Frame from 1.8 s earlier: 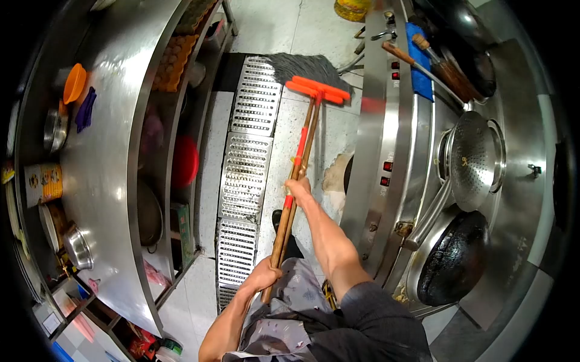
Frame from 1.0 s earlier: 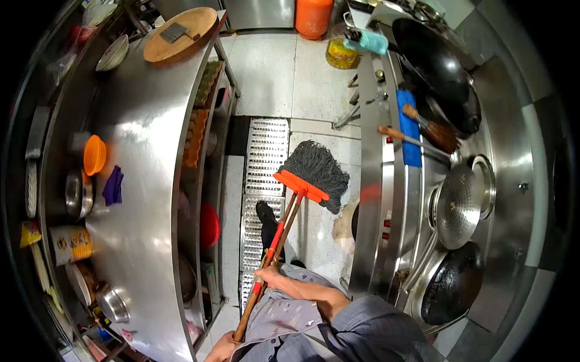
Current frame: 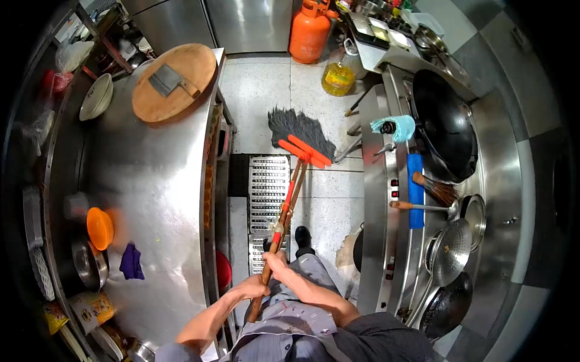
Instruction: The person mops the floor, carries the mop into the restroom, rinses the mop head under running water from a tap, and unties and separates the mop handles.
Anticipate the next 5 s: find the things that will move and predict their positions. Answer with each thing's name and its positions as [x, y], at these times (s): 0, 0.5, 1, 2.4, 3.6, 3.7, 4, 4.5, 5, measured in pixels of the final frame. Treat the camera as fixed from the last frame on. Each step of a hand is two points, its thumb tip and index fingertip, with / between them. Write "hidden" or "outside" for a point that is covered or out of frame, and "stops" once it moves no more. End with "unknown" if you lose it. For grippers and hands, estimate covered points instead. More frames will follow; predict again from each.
pair of tied string mops with orange heads and wooden handles: [295, 183] [309, 132] [304, 126] [290, 121] [265, 76] [262, 65] [254, 45] [263, 54] [247, 34]
left hand: [268, 293]/[266, 290] [297, 215]/[295, 217] [288, 218]/[286, 219] [292, 212]/[292, 217] [257, 164]/[258, 166] [251, 147]/[252, 148] [242, 78]/[241, 82] [260, 31]/[260, 35] [272, 15]/[271, 18]
right hand: [264, 255]/[268, 257] [288, 190]/[290, 194] [278, 185]/[281, 188] [298, 188]/[305, 182] [275, 119]/[276, 121] [271, 101]/[273, 104] [270, 75]/[271, 76] [331, 74]/[332, 72] [316, 27]/[310, 26]

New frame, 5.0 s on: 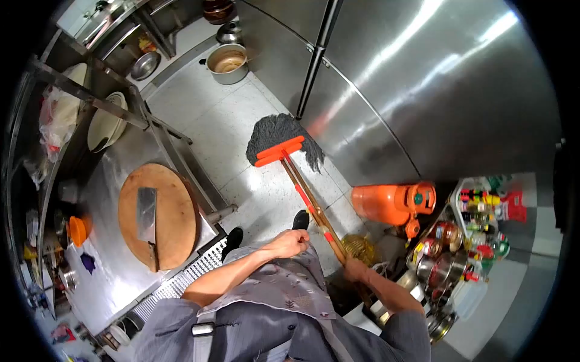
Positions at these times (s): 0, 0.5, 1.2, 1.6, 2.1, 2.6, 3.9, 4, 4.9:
pair of tied string mops with orange heads and wooden handles: [298, 184] [292, 156] [270, 165] [225, 137] [277, 179] [252, 173] [296, 143] [284, 130] [228, 115]
left hand: [306, 246]/[306, 239] [324, 215]/[316, 213] [331, 214]/[340, 203] [276, 172]/[270, 162] [350, 232]/[355, 224] [327, 211]/[330, 202] [342, 214]/[344, 213] [327, 197]/[330, 195] [293, 154]/[298, 149]
right hand: [347, 271]/[352, 255] [337, 231]/[338, 214] [369, 230]/[361, 206] [285, 176]/[284, 163] [362, 238]/[360, 217] [340, 220]/[334, 202] [342, 226]/[348, 213] [329, 207]/[334, 195] [290, 149]/[298, 140]

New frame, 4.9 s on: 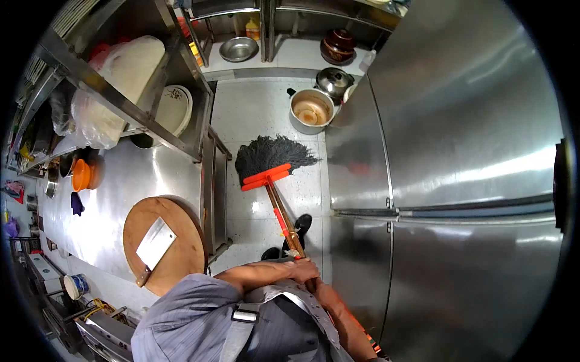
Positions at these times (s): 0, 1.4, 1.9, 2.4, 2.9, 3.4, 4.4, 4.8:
pair of tied string mops with orange heads and wooden handles: [279, 208] [244, 77] [237, 69] [252, 66] [272, 79] [265, 85] [200, 87] [219, 80]
left hand: [305, 282]/[312, 279] [246, 88]/[258, 97] [261, 98]/[258, 103] [272, 75]/[267, 83] [278, 114]/[274, 120] [273, 124]/[267, 130] [256, 73]/[257, 80] [264, 75]/[259, 76]
right hand: [306, 288]/[318, 279] [248, 104]/[248, 108] [235, 91]/[244, 100] [252, 93]/[262, 92] [269, 109]/[276, 110] [262, 114]/[272, 113] [235, 103]/[235, 101] [274, 75]/[272, 74]

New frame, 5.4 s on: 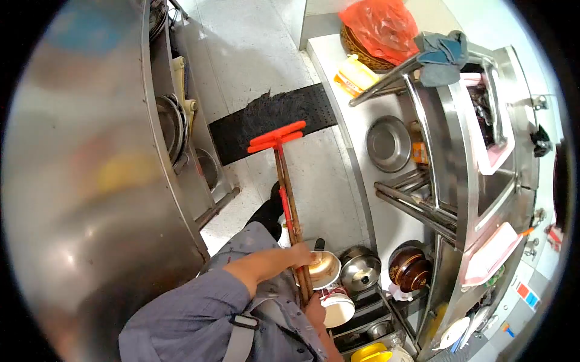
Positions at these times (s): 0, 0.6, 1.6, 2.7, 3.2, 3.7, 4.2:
pair of tied string mops with orange heads and wooden handles: [285, 181] [254, 123] [265, 133] [215, 57] [203, 23] outside outside
left hand: [297, 263]/[298, 261] [273, 197]/[276, 193] [315, 188]/[302, 179] [223, 157]/[218, 154] [138, 48]/[137, 51] outside outside
right hand: [304, 307]/[315, 298] [287, 245]/[298, 233] [318, 238]/[323, 226] [214, 129]/[221, 129] [176, 61]/[180, 63] outside outside

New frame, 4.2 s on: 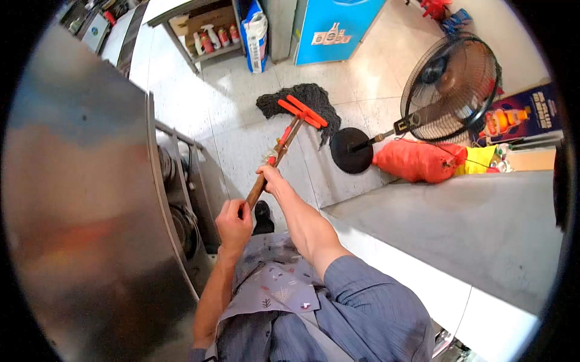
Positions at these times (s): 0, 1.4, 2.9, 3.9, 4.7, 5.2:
pair of tied string mops with orange heads and wooden handles: [285, 140] [379, 48] [478, 89] [496, 156] [503, 178] [509, 180]
left hand: [245, 203]/[243, 203] [345, 14]/[344, 15] [477, 57]/[477, 57] [500, 141]/[499, 141] [493, 157]/[491, 155] [505, 173]/[503, 171]
right hand: [256, 169]/[259, 169] [351, 36]/[350, 39] [469, 60]/[468, 61] [488, 140]/[487, 140] [498, 182]/[495, 184] [504, 185]/[502, 186]

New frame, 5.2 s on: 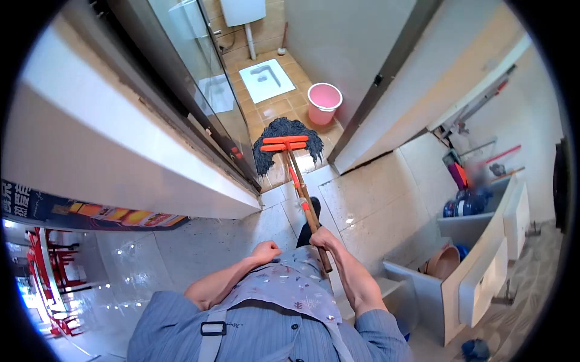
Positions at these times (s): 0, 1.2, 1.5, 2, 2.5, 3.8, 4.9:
pair of tied string mops with orange heads and wooden handles: [295, 176] [268, 113] [268, 141] [276, 93] [278, 72] [284, 73] [283, 75]
left hand: [281, 252]/[277, 252] [282, 180]/[281, 182] [268, 229]/[263, 234] [270, 146]/[267, 149] [280, 107]/[276, 112] [297, 113]/[291, 118] [287, 110]/[282, 116]
right hand: [313, 242]/[317, 241] [271, 152]/[271, 164] [257, 188]/[262, 191] [268, 124]/[270, 126] [275, 94]/[276, 97] [285, 96]/[287, 99] [281, 101]/[280, 103]

